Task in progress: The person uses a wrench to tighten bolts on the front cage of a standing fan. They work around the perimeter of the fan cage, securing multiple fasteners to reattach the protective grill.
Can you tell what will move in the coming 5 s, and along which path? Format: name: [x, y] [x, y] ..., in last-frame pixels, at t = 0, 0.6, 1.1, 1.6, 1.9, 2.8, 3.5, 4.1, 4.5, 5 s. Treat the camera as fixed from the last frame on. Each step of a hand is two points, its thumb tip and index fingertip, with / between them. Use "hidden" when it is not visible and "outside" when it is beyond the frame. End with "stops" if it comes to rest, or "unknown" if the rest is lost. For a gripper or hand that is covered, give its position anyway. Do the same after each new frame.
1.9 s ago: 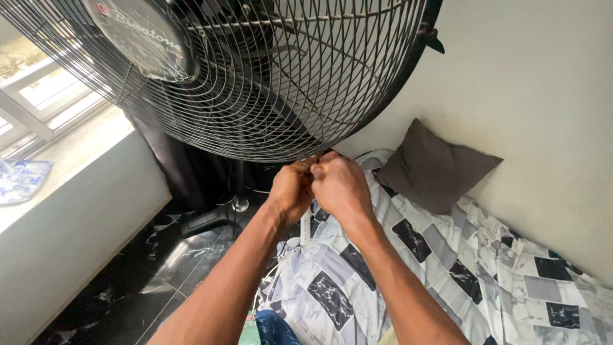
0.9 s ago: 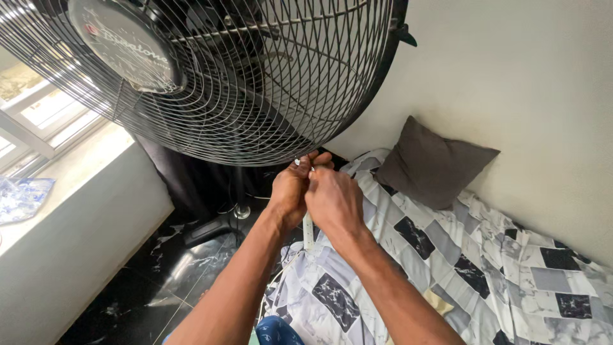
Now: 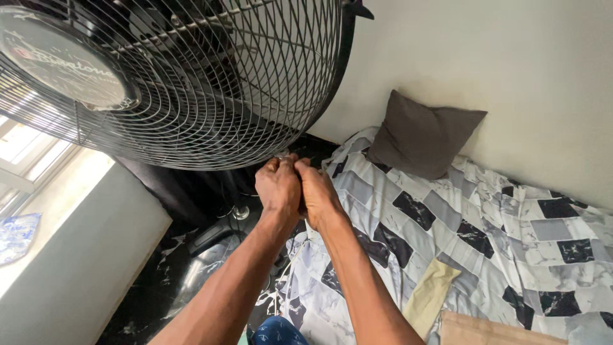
silver open-end wrench: [292, 163] hidden hidden [305, 179] [304, 183] hidden [316, 159] [310, 151] [310, 158] [318, 166]
left hand: [286, 157]/[293, 157] [286, 151]/[296, 156] [290, 150]/[296, 155] [288, 150]/[301, 147] [288, 149]/[296, 146] [289, 141]/[301, 136] [307, 148]/[312, 152] [297, 145]/[306, 151] [289, 143]/[299, 139] [290, 146]/[298, 146]
right hand: [297, 161]/[289, 168] [321, 185]/[309, 218] [319, 195]/[311, 210] [321, 181]/[311, 212] [319, 180]/[305, 203] [312, 166]/[301, 186] [336, 159]/[338, 164] [319, 145]/[327, 154] [312, 148]/[311, 162] [331, 150]/[329, 181]

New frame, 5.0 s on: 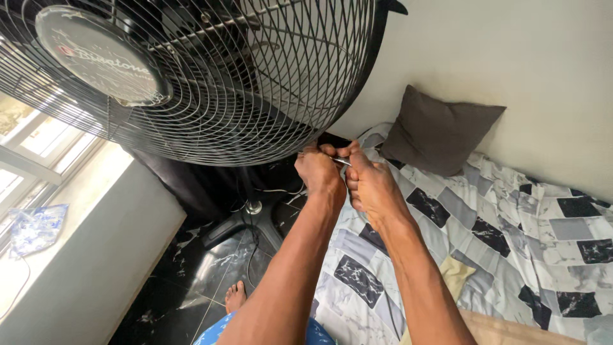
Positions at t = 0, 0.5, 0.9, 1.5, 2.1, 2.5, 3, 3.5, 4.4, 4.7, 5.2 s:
silver open-end wrench: [340, 161] [308, 194] [329, 171] [258, 180] [262, 174] [265, 179] [266, 182] [259, 181] [299, 180] [317, 184] [329, 147]
left hand: [312, 141]/[320, 141] [304, 177]/[303, 176] [312, 153]/[323, 155] [207, 161]/[257, 158] [211, 144]/[261, 147] [196, 149]/[252, 148] [203, 148]/[253, 149] [199, 153]/[249, 153] [281, 145]/[301, 140] [291, 141]/[308, 138] [205, 157]/[262, 141]
right hand: [355, 145]/[352, 175] [337, 200]/[330, 208] [353, 174]/[338, 196] [306, 141]/[279, 152] [307, 131]/[286, 142] [305, 134]/[281, 142] [305, 136]/[287, 134] [303, 137]/[279, 144] [311, 194]/[307, 161] [322, 169]/[318, 187] [335, 144]/[334, 140]

